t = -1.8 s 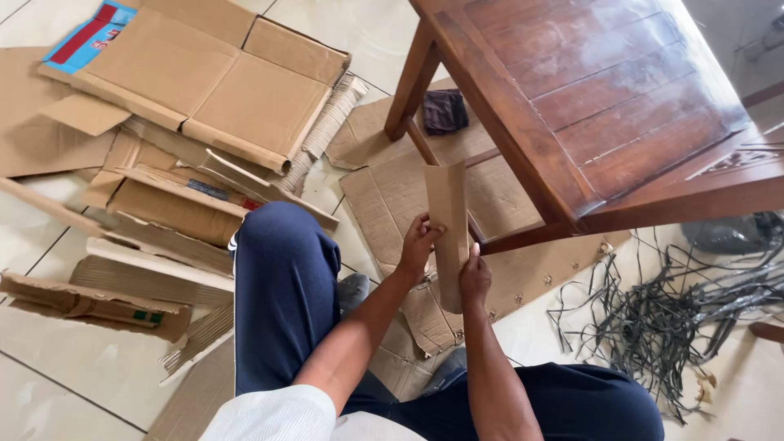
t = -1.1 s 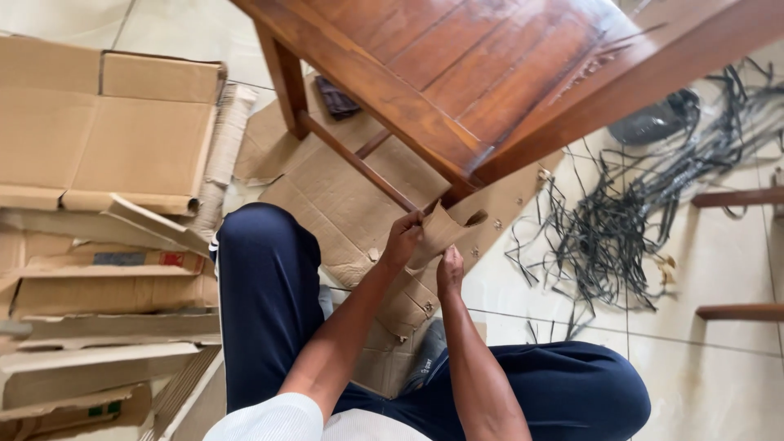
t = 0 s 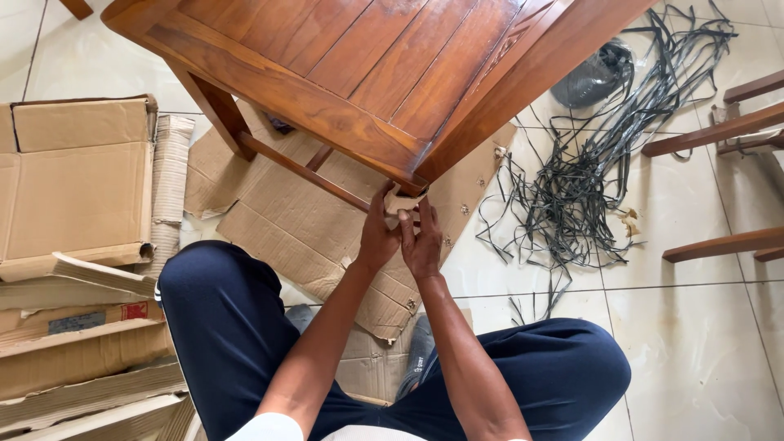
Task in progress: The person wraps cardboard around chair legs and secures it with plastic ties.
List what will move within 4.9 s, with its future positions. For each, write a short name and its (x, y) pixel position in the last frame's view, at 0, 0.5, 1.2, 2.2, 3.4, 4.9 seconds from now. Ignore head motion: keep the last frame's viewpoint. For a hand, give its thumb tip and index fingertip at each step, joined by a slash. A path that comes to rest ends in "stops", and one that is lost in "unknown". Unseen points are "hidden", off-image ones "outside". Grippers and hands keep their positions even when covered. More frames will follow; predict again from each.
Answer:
left hand: (411, 211)/(391, 180) (417, 212)/(400, 180) (422, 214)/(403, 175) (420, 217)/(412, 189) (400, 290)/(395, 264) (395, 272)/(398, 277)
right hand: (400, 212)/(420, 190) (389, 205)/(415, 185) (392, 207)/(411, 188) (384, 203)/(408, 188) (442, 259)/(460, 257) (395, 295)/(393, 304)

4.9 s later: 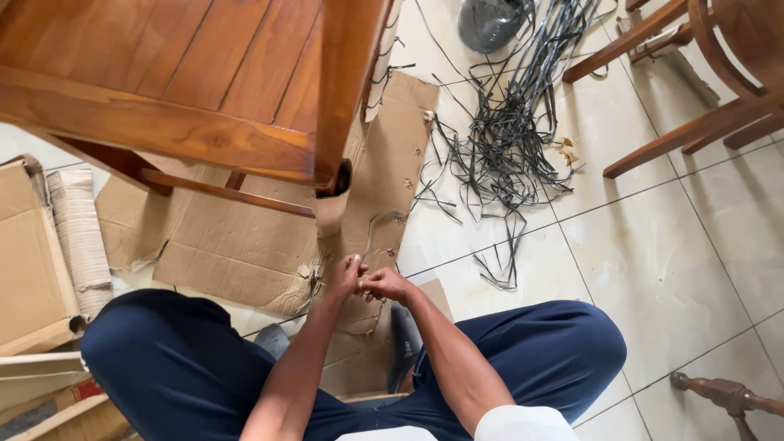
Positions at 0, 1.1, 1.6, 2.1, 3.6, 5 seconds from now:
curved brown cardboard strip: (331, 212) (331, 212) (331, 212) (331, 212) (329, 199) (314, 207)
black plastic tie: (370, 239) (370, 224) (388, 236) (374, 218) hidden (292, 217)
left hand: (358, 256)/(362, 260) (356, 258)/(360, 256) (371, 264)/(374, 263) (352, 222)/(296, 203) (349, 205)/(340, 171) (302, 209)/(307, 200)
right hand: (359, 281)/(360, 290) (384, 227)/(386, 242) (390, 221)/(378, 224) (393, 216)/(384, 231) (308, 204)/(325, 174) (303, 203)/(319, 174)

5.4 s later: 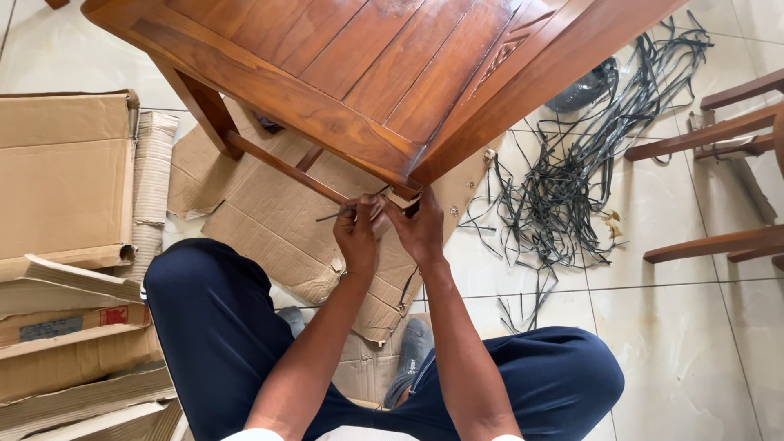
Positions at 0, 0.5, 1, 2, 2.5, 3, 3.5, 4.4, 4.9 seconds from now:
black plastic tie: (361, 203) (369, 212) (378, 208) (386, 216) (386, 215) (389, 220) (393, 219) (389, 221) (395, 219)
left hand: (364, 199)/(371, 201) (379, 208)/(382, 209) (382, 208)/(383, 209) (389, 244)/(386, 245) (378, 230)/(379, 221) (367, 225)/(368, 219) (371, 227)/(371, 222) (385, 224)/(384, 219) (385, 217)/(381, 214)
right hand: (383, 200)/(406, 181) (383, 201)/(407, 192) (412, 213)/(412, 205) (390, 219)/(383, 219) (388, 221)/(383, 225) (394, 231)/(393, 231) (406, 231)/(404, 219) (406, 255)/(393, 249) (427, 255)/(414, 248)

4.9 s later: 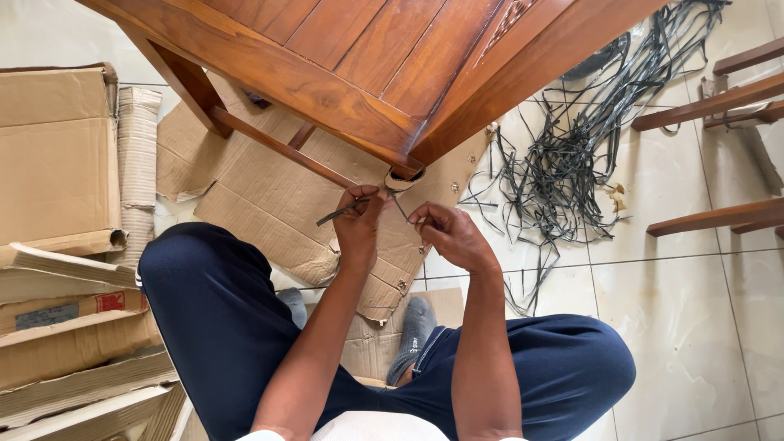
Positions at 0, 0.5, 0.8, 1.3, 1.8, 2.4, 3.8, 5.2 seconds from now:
left hand: (380, 193)/(376, 189) (389, 200)/(379, 192) (387, 199)/(377, 194) (390, 204)/(382, 201) (383, 206)/(378, 197) (379, 195)/(385, 194) (339, 159)/(346, 169) (386, 189)/(392, 206)
right hand: (425, 231)/(412, 225) (403, 228)/(404, 222) (400, 221)/(397, 212) (402, 199)/(401, 191) (393, 202)/(396, 197) (401, 196)/(401, 194) (427, 154)/(425, 149) (411, 198)/(406, 191)

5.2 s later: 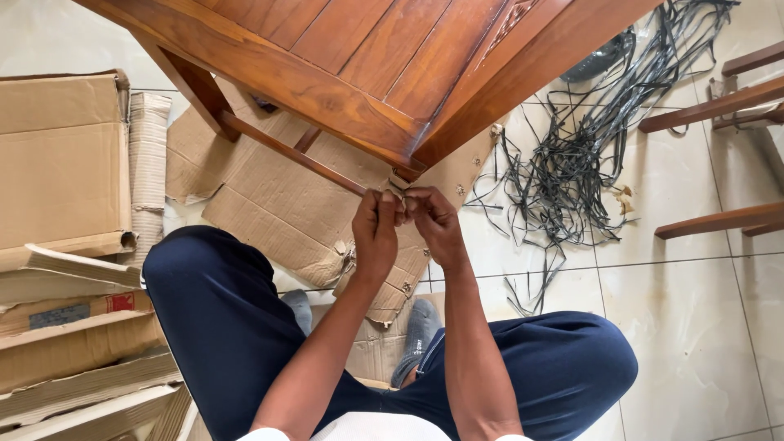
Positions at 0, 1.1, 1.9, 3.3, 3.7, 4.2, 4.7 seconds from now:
left hand: (387, 194)/(394, 211) (398, 205)/(414, 192) (402, 203)/(403, 193) (398, 203)/(393, 196) (394, 203)/(393, 197) (394, 189)/(393, 187) (394, 188)/(394, 186)
right hand: (412, 203)/(408, 196) (410, 202)/(412, 198) (413, 205)/(421, 205) (407, 212)/(404, 203) (402, 215)/(401, 205) (403, 207)/(406, 208) (398, 209)/(400, 212)

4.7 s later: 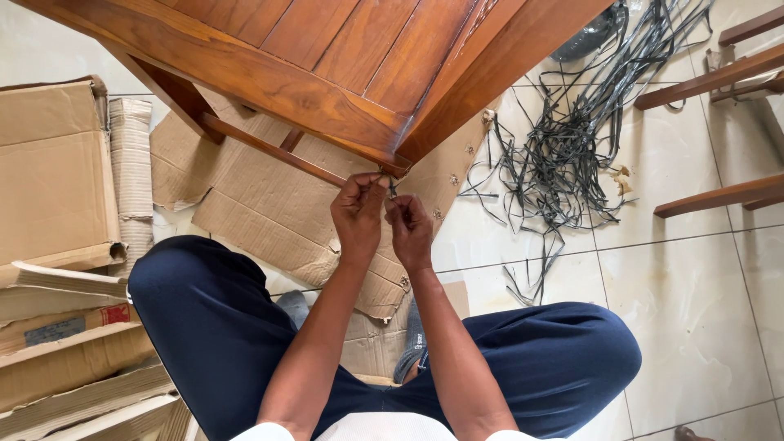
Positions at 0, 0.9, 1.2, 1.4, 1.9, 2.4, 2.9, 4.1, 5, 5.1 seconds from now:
black plastic tie: hidden (478, 190) (478, 190) (478, 190) (478, 190) (478, 190) (444, 200) (397, 236) (404, 220) (406, 221)
left hand: (383, 182)/(383, 180) (386, 192)/(375, 198) (397, 228)/(386, 230) (400, 250)/(390, 249) (402, 284)/(397, 263) (399, 284)/(397, 265) (407, 274)/(403, 260) (391, 249)/(392, 245) (373, 162)/(376, 156) (369, 164)/(369, 163)
right hand: (390, 203)/(392, 205) (384, 217)/(386, 214) (397, 232)/(397, 232) (403, 246)/(404, 243) (457, 218)/(467, 211) (458, 202)/(469, 184) (444, 219)/(444, 214) (398, 222)/(395, 223) (404, 167)/(396, 162) (403, 168)/(396, 162)

